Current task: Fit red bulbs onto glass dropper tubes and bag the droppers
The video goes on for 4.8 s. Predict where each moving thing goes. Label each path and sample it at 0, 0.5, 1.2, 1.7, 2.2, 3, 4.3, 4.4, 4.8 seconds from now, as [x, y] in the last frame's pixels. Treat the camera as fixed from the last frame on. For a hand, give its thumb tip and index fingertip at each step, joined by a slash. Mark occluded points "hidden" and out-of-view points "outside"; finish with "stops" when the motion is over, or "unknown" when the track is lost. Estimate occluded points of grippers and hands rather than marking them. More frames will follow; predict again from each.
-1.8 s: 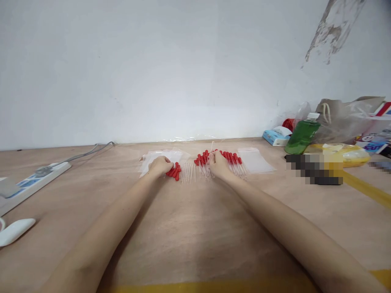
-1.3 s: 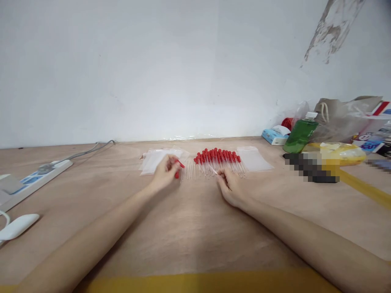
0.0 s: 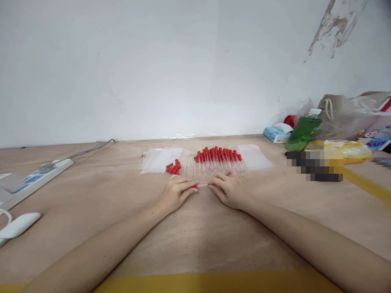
red rubber bulb: [194, 186] [197, 188] [197, 189] [202, 162] [197, 159] hidden hidden hidden hidden
glass dropper tube: [204, 186] [205, 186] [204, 188] [209, 171] hidden hidden hidden hidden hidden
red rubber bulb: hidden hidden hidden hidden [169, 167] [172, 165] [194, 184] [195, 185] [196, 189]
left hand: [197, 190]/[200, 184] [198, 191]/[201, 189] [200, 192]/[200, 190] [186, 179]/[186, 168] [172, 168]/[174, 165] [171, 167]/[174, 167] [196, 186]/[199, 185] [197, 187]/[200, 187] [198, 190]/[200, 192]
right hand: [212, 186]/[209, 187] [213, 184]/[208, 185] [207, 186]/[210, 192] [211, 174]/[213, 180] [201, 159]/[206, 165] [193, 169]/[195, 172] [213, 186]/[208, 186] stops

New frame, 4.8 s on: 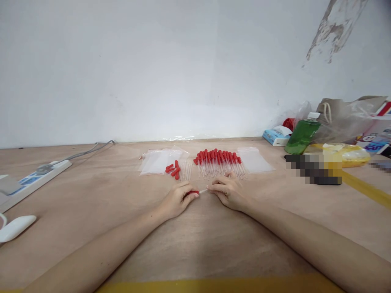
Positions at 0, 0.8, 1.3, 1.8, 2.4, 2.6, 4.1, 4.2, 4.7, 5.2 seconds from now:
red rubber bulb: [195, 192] [194, 193] [203, 167] hidden hidden hidden hidden hidden hidden hidden
glass dropper tube: [205, 190] [203, 192] [208, 177] hidden hidden hidden hidden hidden hidden hidden
red rubber bulb: hidden hidden hidden [169, 169] [172, 170] [169, 169] [192, 187] stops
left hand: [198, 193]/[199, 195] [199, 195]/[200, 196] [180, 176]/[180, 171] [173, 172]/[172, 167] [174, 173]/[173, 172] [172, 171]/[172, 169] [194, 189]/[196, 189] [194, 189]/[196, 190] stops
right hand: [214, 188]/[208, 190] [206, 191]/[208, 198] [210, 179]/[210, 185] [211, 159]/[213, 165] [187, 170]/[192, 171] [186, 171]/[190, 171] [212, 187]/[206, 186] [212, 187]/[206, 187] [209, 187]/[207, 189] [206, 187]/[209, 194]

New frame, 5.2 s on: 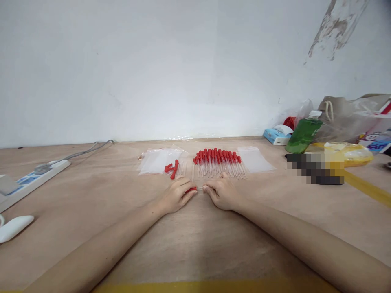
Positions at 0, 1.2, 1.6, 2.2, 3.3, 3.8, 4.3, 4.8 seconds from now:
red rubber bulb: [193, 189] [188, 162] stops
glass dropper tube: [201, 189] [188, 172] stops
red rubber bulb: hidden [170, 172] [169, 172] [191, 184] [188, 181] [194, 187] [194, 191] [193, 192]
glass dropper tube: hidden hidden hidden [203, 182] [205, 183] [202, 186] [202, 190] [203, 191]
left hand: [196, 191]/[197, 191] [177, 175]/[173, 172] [173, 175]/[174, 168] [192, 187]/[192, 185] [190, 182]/[191, 181] [194, 187]/[195, 188] [196, 191]/[196, 193] [197, 194]/[196, 195]
right hand: [205, 187]/[208, 194] [195, 173]/[195, 173] [200, 170]/[198, 172] [213, 184]/[206, 182] [213, 182]/[210, 184] [210, 185]/[207, 187] [209, 188]/[207, 190] [208, 191]/[210, 198]

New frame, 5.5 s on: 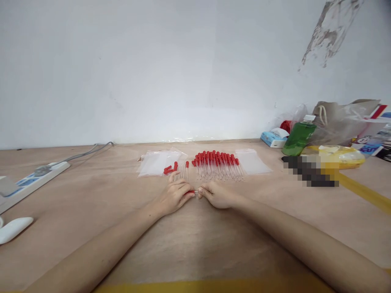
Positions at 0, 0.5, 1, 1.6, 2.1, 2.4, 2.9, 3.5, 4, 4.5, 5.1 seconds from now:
red rubber bulb: [191, 192] [194, 163] [190, 162] [190, 163] [190, 163] [190, 163] [190, 163] [190, 163] [190, 163] hidden hidden
glass dropper tube: [198, 192] [200, 170] hidden hidden hidden hidden hidden hidden hidden hidden hidden
red rubber bulb: hidden [167, 171] [168, 171] [165, 169] [186, 183] [188, 185] [189, 184] [193, 191] [191, 192] [197, 169] [195, 164]
glass dropper tube: hidden hidden hidden hidden [206, 181] [204, 184] [204, 184] [203, 190] [202, 192] [204, 179] hidden
left hand: [194, 194]/[194, 193] [169, 172]/[171, 171] [170, 173]/[173, 171] [167, 169]/[168, 169] [185, 184]/[189, 181] [192, 188]/[192, 186] [190, 186]/[191, 185] [193, 193]/[195, 192] [195, 195]/[195, 195] [179, 177]/[178, 169] [171, 173]/[171, 170]
right hand: [200, 191]/[200, 200] [196, 166]/[199, 173] [188, 168]/[192, 172] [184, 172]/[187, 176] [217, 184]/[211, 180] [216, 187]/[207, 184] [214, 187]/[206, 186] [212, 189]/[208, 192] [209, 191]/[208, 197] [207, 182]/[206, 188] [194, 167]/[198, 171]

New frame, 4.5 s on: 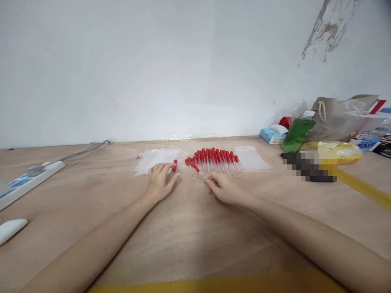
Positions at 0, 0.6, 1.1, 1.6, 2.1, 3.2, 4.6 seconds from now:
red rubber bulb: [167, 167] [168, 167] [168, 169] [167, 165] [189, 187] [193, 187] [207, 163]
glass dropper tube: hidden hidden hidden hidden [207, 188] [203, 188] [213, 170]
left hand: [178, 175]/[177, 167] [170, 172]/[170, 168] [168, 171]/[170, 169] [166, 168]/[166, 163] [185, 190]/[193, 186] [194, 189]/[196, 189] [172, 172]/[176, 167]
right hand: [207, 180]/[206, 186] [192, 164]/[197, 169] [173, 175]/[177, 176] [178, 182]/[180, 177] [215, 197]/[218, 192] [208, 189]/[210, 190] [215, 172]/[216, 179]

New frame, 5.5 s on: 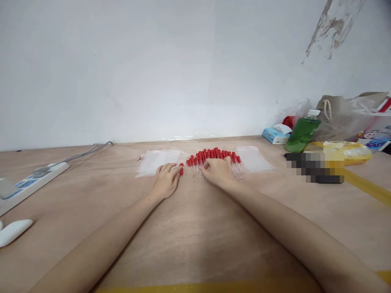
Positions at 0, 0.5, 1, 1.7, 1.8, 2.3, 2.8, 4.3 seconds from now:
red rubber bulb: [181, 172] [178, 172] [181, 173] [191, 186] [194, 187] [195, 187] [195, 193] [195, 159]
red rubber bulb: [181, 165] [181, 166] [181, 177] [177, 179] [177, 180] [177, 180] [177, 180] [174, 174]
left hand: [179, 173]/[184, 168] [182, 175]/[182, 173] [178, 178]/[185, 171] [191, 187]/[191, 186] [192, 188]/[193, 187] [194, 189]/[197, 188] [196, 193]/[197, 194] [174, 176]/[178, 172]
right hand: [203, 165]/[207, 170] [187, 176]/[191, 177] [212, 196]/[219, 193] [215, 189]/[215, 190] [216, 187]/[213, 187] [213, 188]/[209, 189] [212, 189]/[207, 192] [196, 161]/[198, 167]

